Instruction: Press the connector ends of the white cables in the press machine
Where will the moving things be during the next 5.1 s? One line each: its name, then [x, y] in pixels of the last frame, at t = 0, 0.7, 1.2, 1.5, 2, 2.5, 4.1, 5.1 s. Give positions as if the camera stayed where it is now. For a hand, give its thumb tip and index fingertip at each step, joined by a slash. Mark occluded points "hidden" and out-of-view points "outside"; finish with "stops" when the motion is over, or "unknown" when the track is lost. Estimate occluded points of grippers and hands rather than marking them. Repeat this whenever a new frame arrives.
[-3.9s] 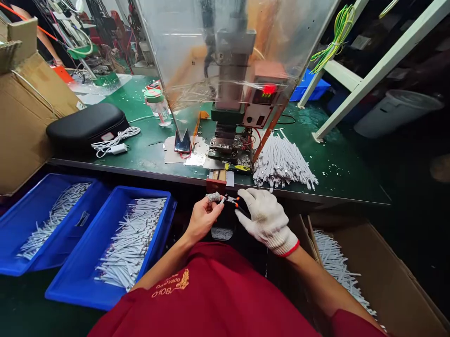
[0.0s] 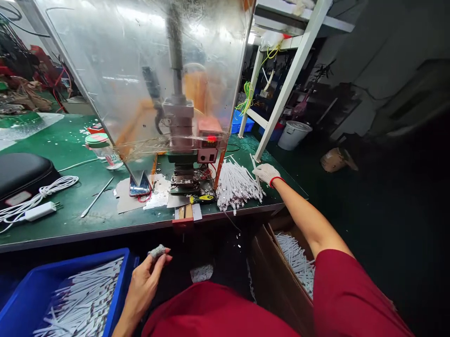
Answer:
pair of short white cables: [257, 176] [209, 206] [197, 203] [186, 204] [178, 201] [177, 202] hidden [139, 229]
left hand: [168, 256]/[168, 250] [209, 226]/[214, 232] [199, 232]/[203, 236] [192, 229]/[197, 235] [185, 222]/[191, 235] [186, 222]/[191, 234] unknown
right hand: [254, 170]/[257, 175] [210, 192]/[213, 200] [197, 191]/[201, 200] [187, 199]/[188, 209] [178, 199]/[179, 205] [178, 197]/[179, 203] unknown

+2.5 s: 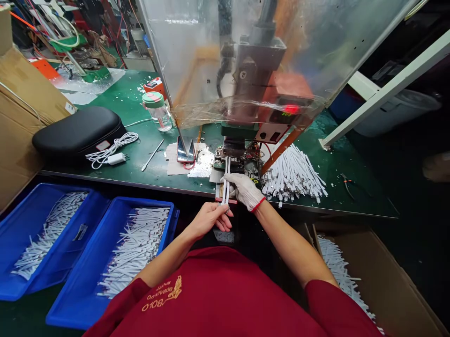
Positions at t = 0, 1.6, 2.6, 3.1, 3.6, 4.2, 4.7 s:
pair of short white cables: [226, 183] hidden [189, 201] [166, 158] stops
pair of short white cables: hidden hidden hidden hidden [329, 162] [259, 195] [248, 183]

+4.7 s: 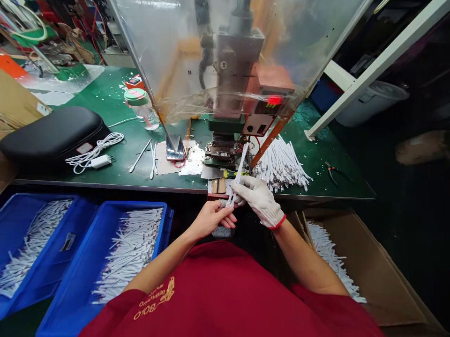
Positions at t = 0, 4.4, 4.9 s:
pair of short white cables: [238, 176] hidden [160, 167]

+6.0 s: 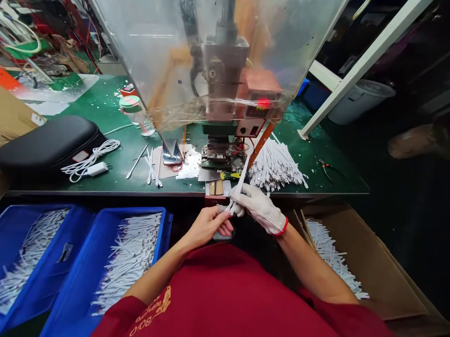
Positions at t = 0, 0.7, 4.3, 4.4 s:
pair of short white cables: [239, 186] [214, 179] [213, 200] [216, 201]
left hand: [233, 211]/[230, 223] [217, 205]/[220, 211] [207, 230]/[211, 241] [209, 229]/[214, 240]
right hand: [232, 194]/[230, 198] [213, 179]/[213, 186] [245, 198]/[242, 203] [241, 199]/[239, 203]

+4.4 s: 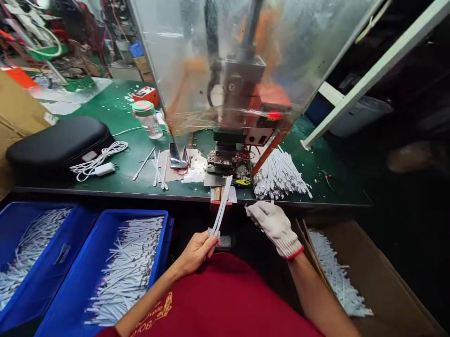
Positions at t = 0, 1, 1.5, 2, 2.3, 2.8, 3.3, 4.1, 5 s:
pair of short white cables: [222, 207] [233, 195] [204, 193] [235, 199] [234, 191] [226, 186] [219, 185] stops
left hand: [215, 235]/[218, 247] [223, 221]/[229, 226] [187, 220]/[193, 226] [228, 219]/[234, 229] [232, 223]/[236, 226] [229, 214]/[231, 218] [226, 208]/[229, 215] [226, 206]/[230, 220] [226, 207]/[232, 218]
right hand: [248, 206]/[245, 210] [228, 196]/[226, 204] [281, 191]/[277, 190] [234, 196]/[228, 197] [230, 193]/[232, 200] [224, 185]/[226, 192] [217, 184]/[216, 189] [218, 180]/[216, 185] [223, 174]/[221, 182]

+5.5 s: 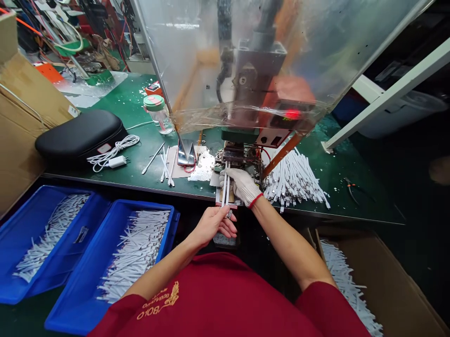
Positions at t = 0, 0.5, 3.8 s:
pair of short white cables: [226, 187] [231, 238] [243, 197]
left hand: [232, 205]/[236, 221] [216, 257]/[211, 272] [242, 239]/[243, 242]
right hand: [226, 167]/[223, 172] [312, 152]/[297, 167] [224, 194]/[223, 190]

